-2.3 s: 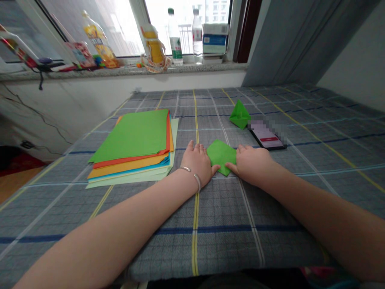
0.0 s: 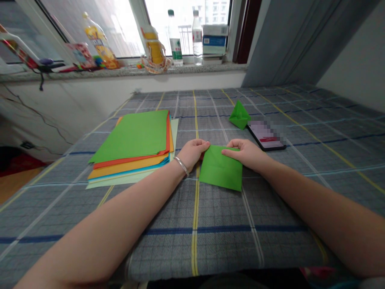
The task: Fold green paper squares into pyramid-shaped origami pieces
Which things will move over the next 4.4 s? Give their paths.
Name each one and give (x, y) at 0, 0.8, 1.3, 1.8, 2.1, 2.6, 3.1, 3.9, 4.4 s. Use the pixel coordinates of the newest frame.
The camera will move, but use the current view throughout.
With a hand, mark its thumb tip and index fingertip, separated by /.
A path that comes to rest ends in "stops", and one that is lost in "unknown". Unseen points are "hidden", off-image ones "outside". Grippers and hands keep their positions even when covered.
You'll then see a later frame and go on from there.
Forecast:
folded green paper square: (221, 167) (222, 158) (222, 159) (223, 162) stops
left hand: (213, 144)/(207, 148) (211, 152)/(212, 141) (208, 148)/(214, 144) (210, 156)/(214, 148) (219, 179)/(216, 150) (220, 178)/(220, 163) (221, 169)/(218, 167) (217, 155)/(211, 162) (216, 153)/(209, 161)
right hand: (220, 153)/(227, 155) (230, 146)/(227, 142) (233, 150)/(232, 148) (233, 154)/(230, 151) (229, 161)/(226, 154) (232, 183)/(225, 165) (234, 170)/(227, 170) (230, 159)/(236, 161) (224, 162)/(226, 162)

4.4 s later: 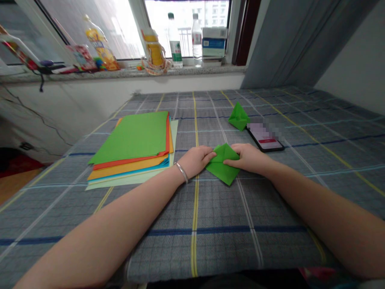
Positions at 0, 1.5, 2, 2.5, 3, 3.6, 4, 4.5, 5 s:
folded green paper square: (224, 163) (223, 163) (224, 164) (225, 164) (227, 157) (226, 156) (229, 154) (232, 152) (226, 161)
left hand: (216, 154)/(209, 162) (208, 155)/(205, 157) (214, 156)/(210, 153) (215, 157)/(211, 154) (217, 149)/(212, 157) (218, 149)/(213, 156) (214, 145)/(210, 159) (213, 147)/(206, 160) (216, 148)/(213, 159)
right hand: (224, 163)/(226, 163) (225, 152)/(228, 152) (224, 152)/(226, 150) (224, 152)/(226, 151) (228, 142)/(234, 141) (228, 140)/(231, 141) (232, 137)/(236, 142) (234, 137)/(238, 141) (225, 144)/(230, 149)

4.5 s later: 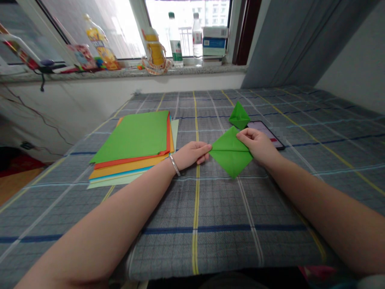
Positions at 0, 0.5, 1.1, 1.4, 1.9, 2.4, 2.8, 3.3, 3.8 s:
folded green paper square: (232, 151) (226, 160) (226, 162) (225, 161) (226, 163) (223, 159) (220, 155) (217, 149) (224, 149)
left hand: (213, 146)/(207, 159) (217, 147)/(213, 159) (220, 151)/(217, 158) (219, 150)/(213, 158) (221, 152)/(212, 158) (217, 148)/(210, 155) (214, 144)/(211, 150) (209, 140)/(207, 145) (214, 141)/(214, 143)
right hand: (235, 136)/(239, 140) (226, 143)/(231, 148) (224, 145)/(230, 150) (221, 159)/(223, 157) (221, 163)/(223, 161) (221, 157)/(224, 158) (224, 154)/(226, 155) (229, 145)/(232, 148) (225, 144)/(224, 143)

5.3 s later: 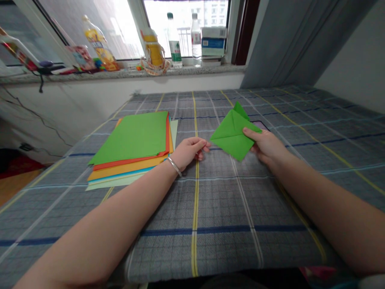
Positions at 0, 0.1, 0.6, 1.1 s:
folded green paper square: (235, 135) (239, 133) (225, 139) (219, 138)
left hand: (209, 141)/(209, 147) (206, 137)/(206, 143) (206, 138)/(201, 146) (197, 129)/(195, 140)
right hand: (241, 129)/(241, 129) (242, 128)/(243, 127) (239, 130)/(238, 136) (233, 139)/(237, 140)

